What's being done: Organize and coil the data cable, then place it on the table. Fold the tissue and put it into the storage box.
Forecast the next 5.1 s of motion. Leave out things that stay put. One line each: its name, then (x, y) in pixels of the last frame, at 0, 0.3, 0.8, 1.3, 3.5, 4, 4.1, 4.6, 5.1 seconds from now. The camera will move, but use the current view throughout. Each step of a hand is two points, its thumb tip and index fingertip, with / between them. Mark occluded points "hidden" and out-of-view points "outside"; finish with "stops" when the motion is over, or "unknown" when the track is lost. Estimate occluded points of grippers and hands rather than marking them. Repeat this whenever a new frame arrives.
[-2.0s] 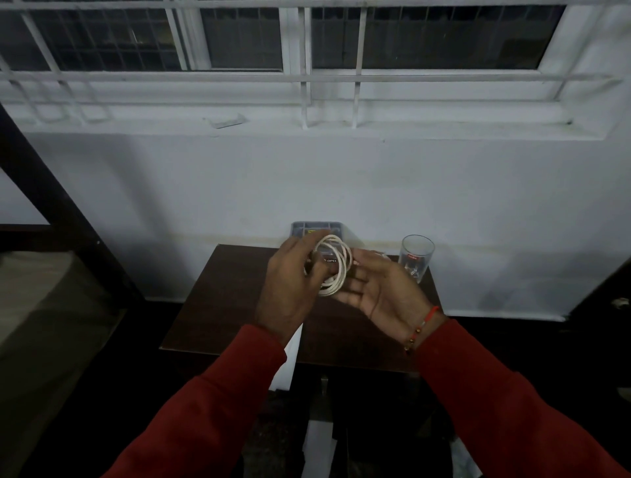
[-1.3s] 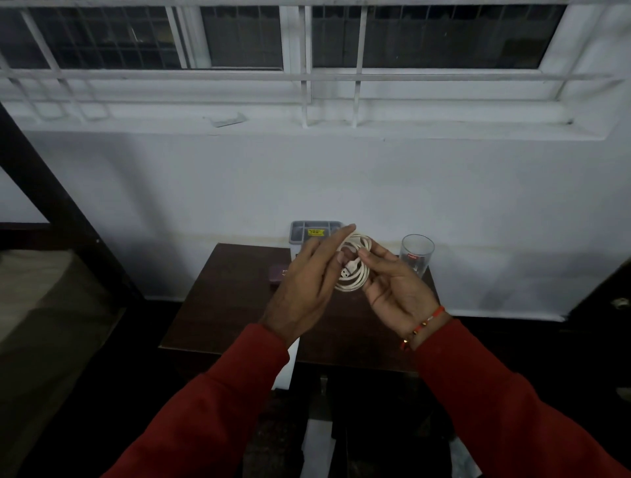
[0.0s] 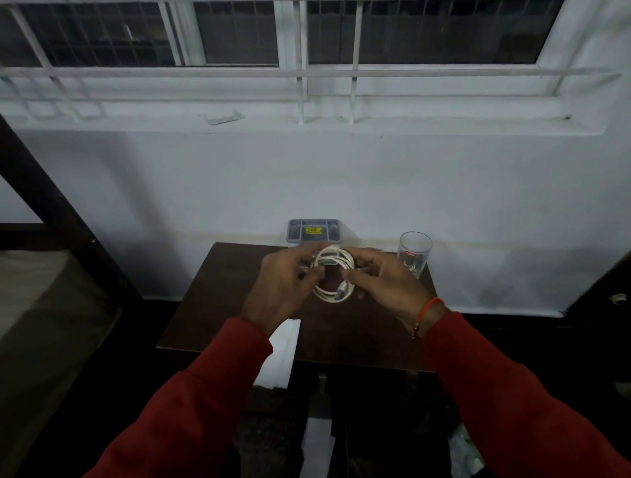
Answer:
coiled white data cable: (333, 274) (286, 250) (261, 249) (258, 255) stops
white paper tissue: (280, 355) (280, 355) (280, 355) (280, 355) (303, 345) (302, 343) (303, 337) (302, 320) (279, 334)
white paper tissue: (317, 447) (317, 447) (317, 447) (317, 447) (317, 447) (317, 424) (317, 418) (317, 382) (324, 324)
white paper tissue: hidden hidden hidden hidden hidden hidden hidden (349, 394) (364, 340)
left hand: (319, 267)/(329, 242) (273, 250)/(271, 230) (252, 252)/(247, 242) (253, 257)/(246, 251) (313, 353)/(309, 316) (307, 344)/(302, 310) (304, 341)/(301, 297) (305, 322)/(299, 288) (292, 325)/(275, 283)
right hand: (343, 272)/(332, 251) (351, 256)/(347, 250) (327, 255)/(319, 245) (290, 252)/(280, 237) unknown

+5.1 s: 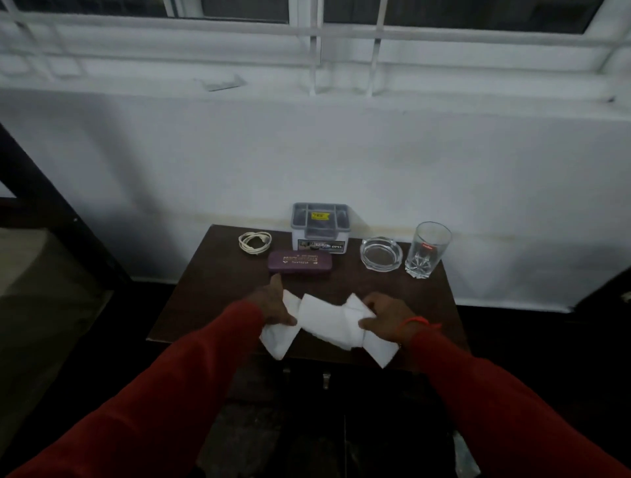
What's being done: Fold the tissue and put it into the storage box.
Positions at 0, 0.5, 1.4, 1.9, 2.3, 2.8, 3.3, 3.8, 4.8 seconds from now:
white paper tissue: (281, 327) (270, 312) (305, 291) (304, 294) (301, 275) (297, 261) (296, 259) stops
white paper tissue: (330, 319) (320, 310) (334, 272) (334, 251) (305, 270) (301, 257) stops
white paper tissue: (377, 341) (371, 335) (359, 322) (359, 322) (359, 322) (354, 313) (353, 204) (350, 188) (341, 200)
left hand: (296, 320)/(277, 273) (280, 309)/(270, 267) (305, 285)/(299, 268) (299, 295)/(282, 270) (295, 260)/(278, 252) (288, 248)/(287, 240) (285, 244)/(284, 234) (281, 239)/(285, 231) (286, 239)/(290, 233)
right hand: (359, 323)/(364, 306) (334, 306)/(337, 301) (342, 265)/(337, 267) (348, 239)/(343, 234) (329, 261)/(330, 278) (347, 311)/(359, 308) (351, 214)/(357, 205) (365, 190)/(367, 173) (324, 233)/(318, 229)

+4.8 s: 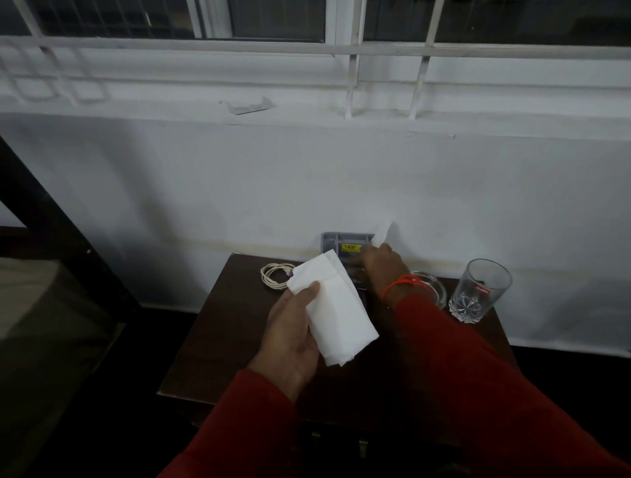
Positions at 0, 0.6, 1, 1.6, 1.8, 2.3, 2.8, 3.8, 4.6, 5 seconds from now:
white paper tissue: (334, 307) (326, 302) (317, 298) (306, 303) (322, 304) (329, 297) (323, 294) (318, 290) (309, 295) (315, 294)
white paper tissue: (336, 306) (328, 299) (319, 296) (309, 300) (324, 301) (331, 294) (327, 292) (373, 249) (361, 232) (360, 229)
white paper tissue: (381, 236) (387, 237) (388, 239) (389, 249) stops
left hand: (323, 285)/(325, 275) (314, 279)/(316, 271) (304, 276)/(306, 269) (296, 281)/(294, 270) (310, 289)/(311, 276) (299, 253)/(331, 261) (296, 261)/(320, 267) (278, 252)/(307, 255) (293, 272)/(288, 263) (299, 270)/(296, 261)
right hand: (357, 268)/(349, 263) (351, 276)/(348, 268) (352, 276)/(349, 268) (361, 266)/(351, 260) (340, 251)/(334, 258) (333, 269)/(338, 260) (330, 276)/(334, 258) (374, 242)/(369, 237) (373, 226)/(371, 221) (369, 216)/(363, 211)

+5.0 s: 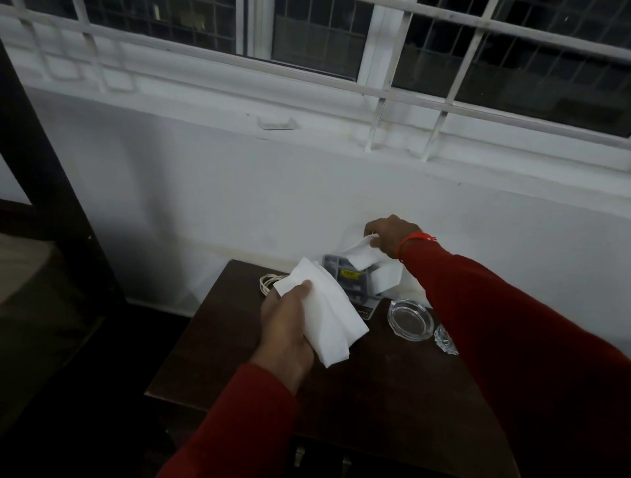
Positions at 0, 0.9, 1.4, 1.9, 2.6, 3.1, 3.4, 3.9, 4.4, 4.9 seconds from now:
white paper tissue: (324, 310) (326, 313) (322, 310) (344, 313) (352, 312) (344, 325) (336, 311) (344, 297) (358, 279) (350, 263)
left hand: (313, 286)/(309, 277) (315, 286)/(309, 276) (315, 280)/(310, 274) (325, 273)/(336, 275) (322, 291)/(330, 286) (335, 272)/(359, 295) (325, 269)/(355, 283) (320, 259)/(352, 263) (295, 275)/(283, 265) (258, 272)/(270, 271)
right hand: (373, 242)/(367, 237) (368, 244)/(351, 231) (358, 236)/(359, 220) (346, 309)/(343, 304) (382, 287)/(370, 297) (349, 306)/(338, 296) (348, 302)/(346, 280) (345, 318)/(335, 303) (386, 293)/(385, 287) (368, 268)/(375, 260)

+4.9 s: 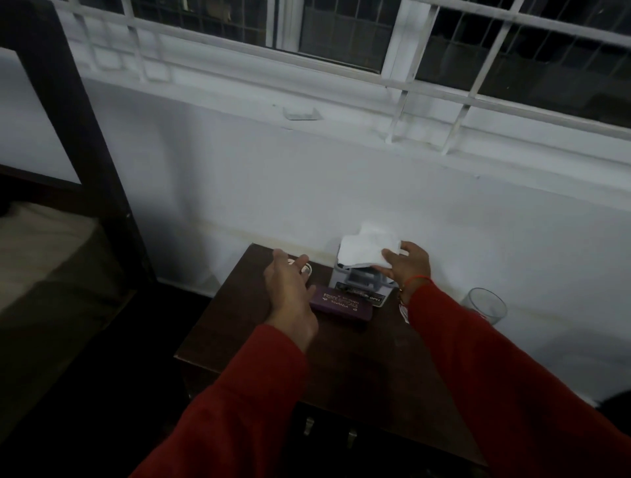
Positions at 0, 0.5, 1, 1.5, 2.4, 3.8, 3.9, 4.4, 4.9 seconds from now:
white paper tissue: (365, 250) (360, 252) (353, 249) (350, 251) (344, 250) stops
clear drinking glass: (484, 306) (484, 306) (484, 306) (484, 306) (484, 306) (501, 285) (489, 283) (452, 299) (452, 303)
left hand: (279, 252)/(289, 253) (288, 250)/(302, 253) (291, 250)/(308, 253) (297, 251)/(317, 253) (298, 252)/(318, 252) (366, 276)/(365, 277) stops
right hand: (382, 256)/(390, 249) (387, 250)/(387, 233) (369, 236)/(371, 215) (368, 238)/(361, 219) (387, 242)/(376, 232) (464, 273)/(505, 258) (452, 272)/(490, 258) (425, 290)/(450, 279) (429, 291)/(451, 279)

